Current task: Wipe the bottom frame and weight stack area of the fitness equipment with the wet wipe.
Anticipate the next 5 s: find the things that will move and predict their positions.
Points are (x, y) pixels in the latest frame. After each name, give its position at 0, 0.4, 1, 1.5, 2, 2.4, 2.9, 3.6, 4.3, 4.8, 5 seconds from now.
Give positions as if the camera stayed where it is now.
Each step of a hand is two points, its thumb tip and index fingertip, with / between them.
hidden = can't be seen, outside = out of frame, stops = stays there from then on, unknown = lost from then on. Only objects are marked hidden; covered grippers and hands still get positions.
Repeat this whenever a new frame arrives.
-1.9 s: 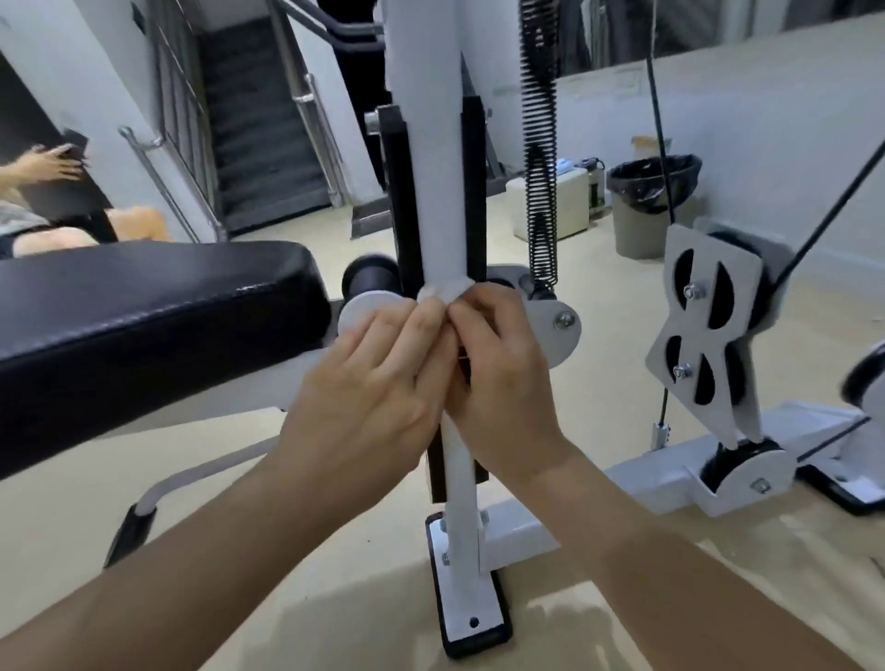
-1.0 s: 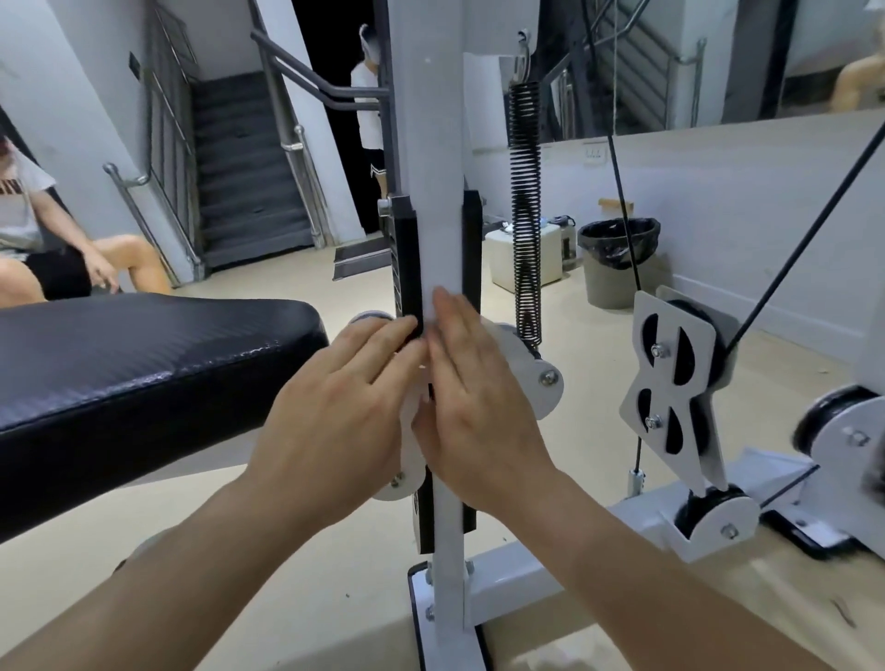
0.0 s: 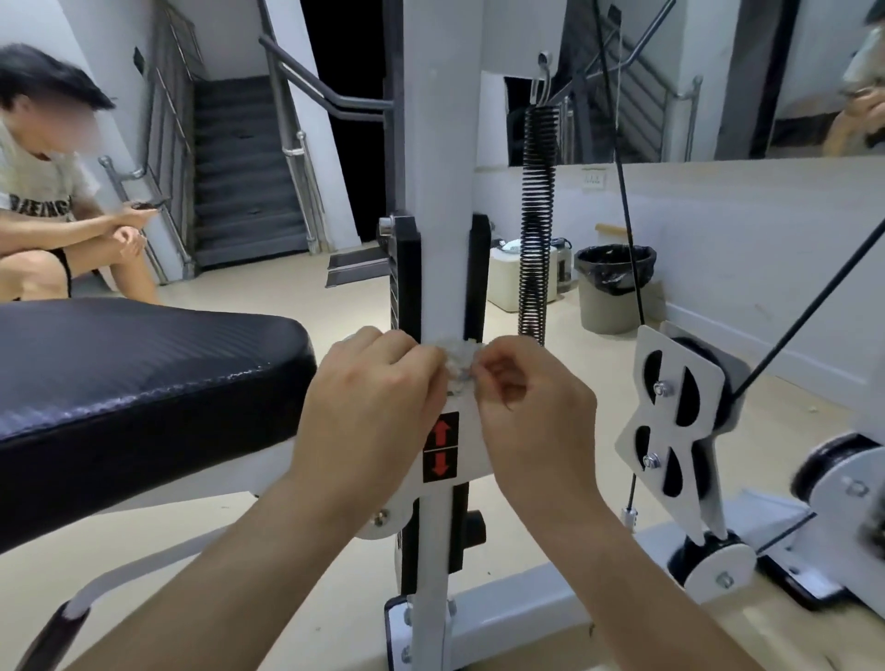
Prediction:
white wet wipe: (460, 362) (451, 262) (433, 65) (483, 6) outside hidden hidden outside outside outside outside
left hand: (434, 367)/(422, 375) (387, 320)/(404, 289) (412, 221)/(432, 117) (410, 142)/(440, 17) (396, 144)/(434, 50) (413, 79)/(447, 23) outside outside outside outside outside
right hand: (475, 363)/(470, 360) (413, 314)/(436, 246) (463, 94)/(454, 82) (439, 87)/outside (463, 62)/outside (490, 20)/outside outside outside outside outside outside

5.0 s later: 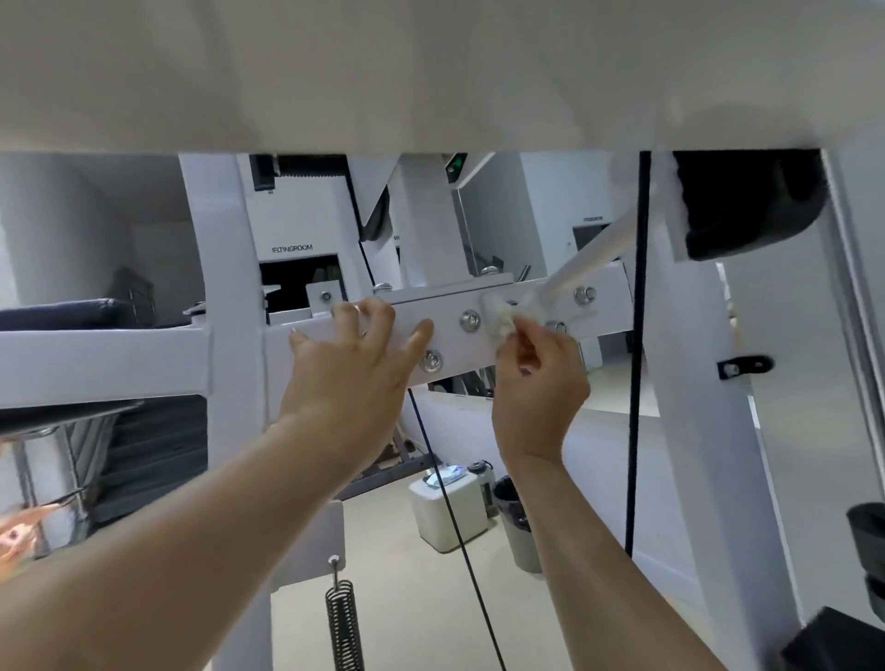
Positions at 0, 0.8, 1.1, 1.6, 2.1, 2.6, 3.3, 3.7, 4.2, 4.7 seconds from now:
white wet wipe: (506, 317) (415, 289) (401, 308) (416, 319) (473, 342) (412, 335) (327, 503) outside outside outside
left hand: (387, 386)/(427, 304) (376, 379)/(392, 296) (347, 403)/(373, 312) (341, 397)/(388, 312) (342, 434)/(378, 336) (278, 432)/(302, 336) (318, 471)/(306, 491) outside outside outside
right hand: (509, 334)/(512, 318) (410, 323)/(410, 307) (406, 338)/(403, 318) (436, 341)/(429, 320) (477, 355)/(475, 334) (400, 362)/(398, 345) (367, 482)/(351, 477) outside outside outside

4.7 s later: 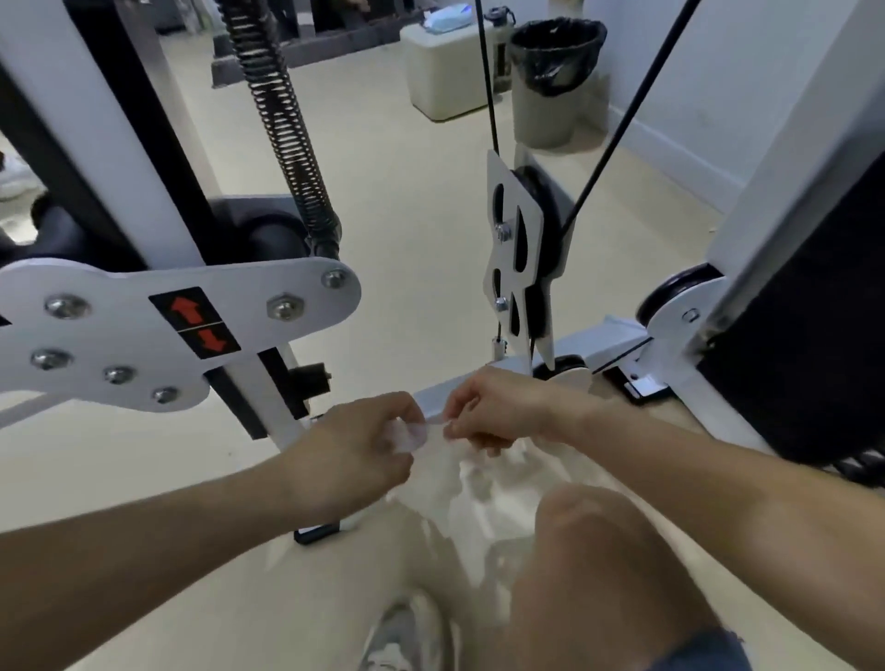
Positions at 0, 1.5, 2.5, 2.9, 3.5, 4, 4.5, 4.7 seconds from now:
white wet wipe: (408, 434) (513, 404) (502, 393) (616, 393) (569, 334) (572, 359) (575, 384) (590, 376)
left hand: (405, 449)/(425, 431) (492, 386)/(505, 352) (497, 389)/(517, 398) (583, 420)/(622, 403) (561, 392)/(568, 370) (552, 400)/(522, 393) (545, 411)/(536, 411) (531, 427)/(533, 430)
right hand: (445, 432)/(446, 433) (500, 456)/(495, 437) (579, 442)/(564, 430) (613, 405)/(609, 388) (582, 328)/(568, 324) (573, 338)/(585, 352) (568, 386)/(580, 379) (579, 383)/(587, 376)

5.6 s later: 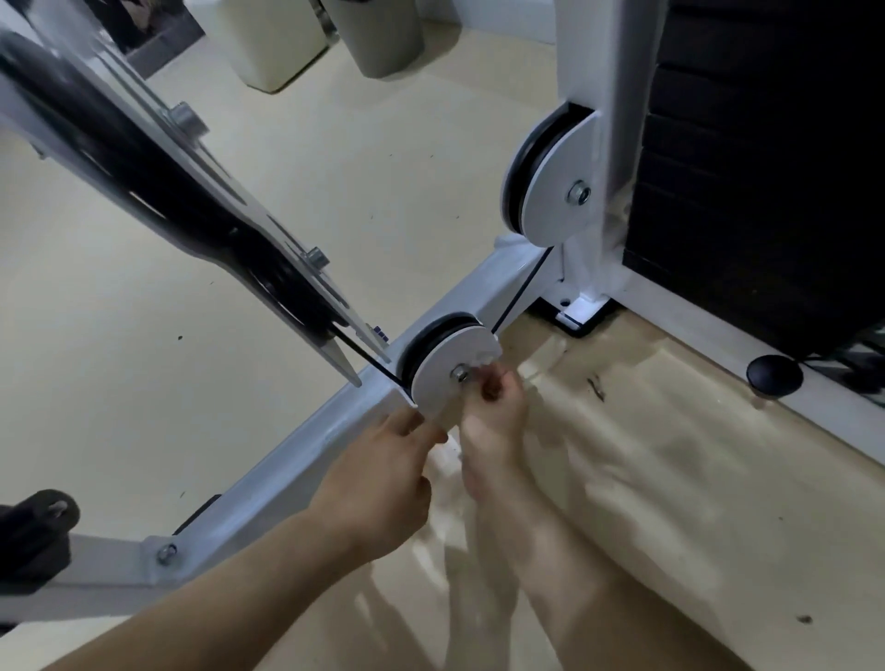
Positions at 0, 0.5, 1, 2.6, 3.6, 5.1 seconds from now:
white wet wipe: (480, 362) (496, 352) (436, 394) (601, 143) (593, 295) (591, 215)
left hand: (409, 469)/(449, 424) (370, 491)/(416, 483) (340, 492)/(365, 485) (533, 200)/(565, 157) (491, 397)/(532, 393) (574, 280)/(589, 214)
right hand: (468, 371)/(470, 368) (479, 365)/(487, 361) (449, 387)/(435, 389) (539, 204)/(585, 184) (557, 313)/(552, 303) (569, 244)/(568, 227)

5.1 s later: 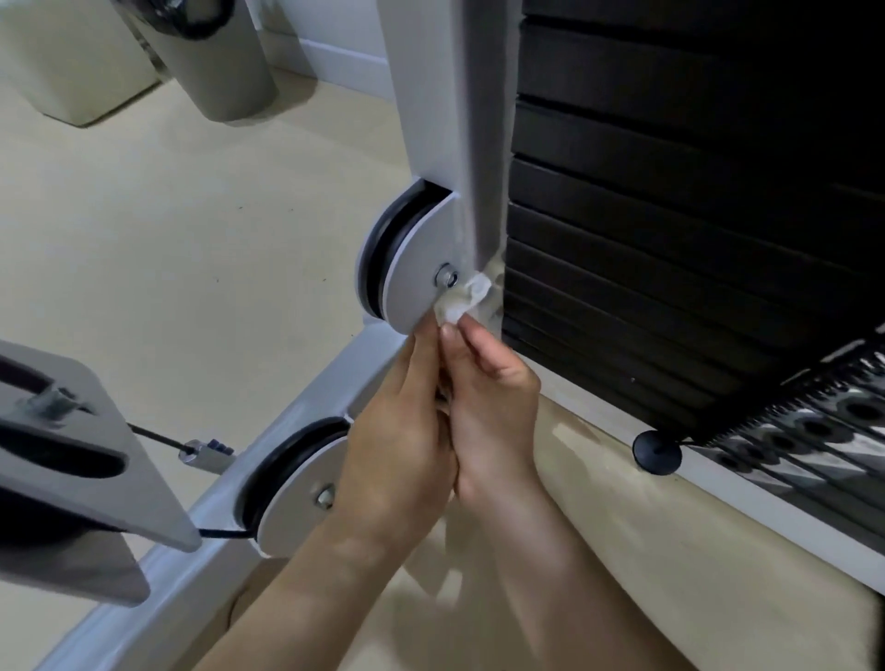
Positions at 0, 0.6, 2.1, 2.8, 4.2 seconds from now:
white wet wipe: (462, 297) (461, 307) (497, 357) (609, 432) (704, 528)
left hand: (452, 379)/(460, 301) (423, 434)/(452, 365) (492, 365)/(494, 360) (602, 433)/(608, 426) (684, 535)/(695, 532)
right hand: (443, 329)/(439, 312) (450, 313)/(448, 303) (556, 531)/(534, 510) (630, 516)/(627, 486) (666, 491)/(656, 508)

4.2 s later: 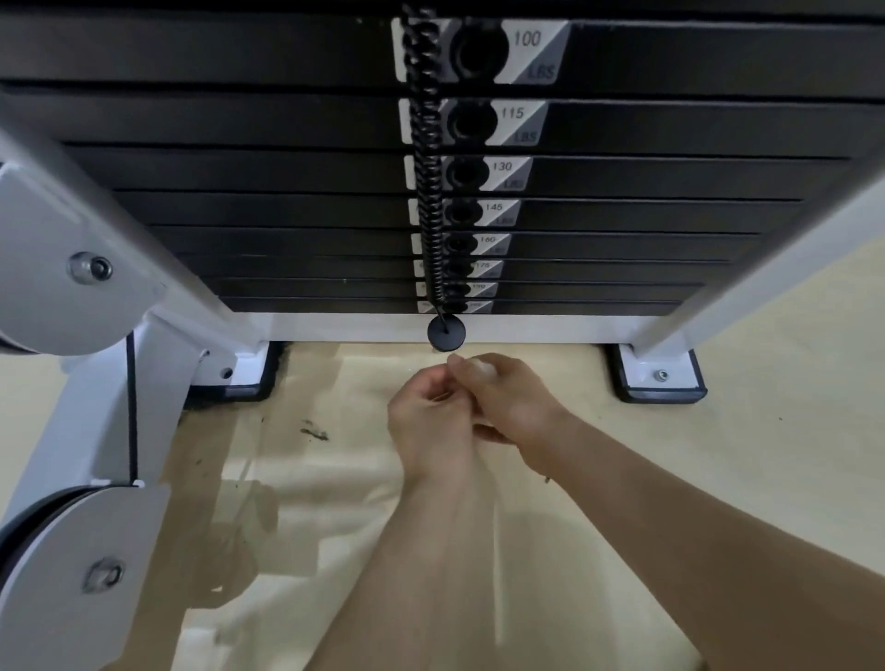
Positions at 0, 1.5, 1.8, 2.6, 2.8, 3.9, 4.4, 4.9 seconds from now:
white wet wipe: (480, 368) (519, 350) (607, 346) (678, 335) (710, 360) (786, 433) (697, 372) (662, 347)
left hand: (471, 382)/(475, 374) (479, 408)/(513, 321) (589, 396)/(584, 327) (678, 350)/(656, 311) (702, 374)/(691, 359) (789, 388)/(755, 396) (635, 377)/(624, 382) (646, 345)/(652, 332)
right hand: (443, 358)/(448, 375) (543, 404)/(523, 369) (645, 383)/(596, 341) (688, 360)/(687, 367) (742, 369)/(745, 374) (816, 407)/(771, 400) (764, 351)/(762, 362) (664, 352)/(671, 305)

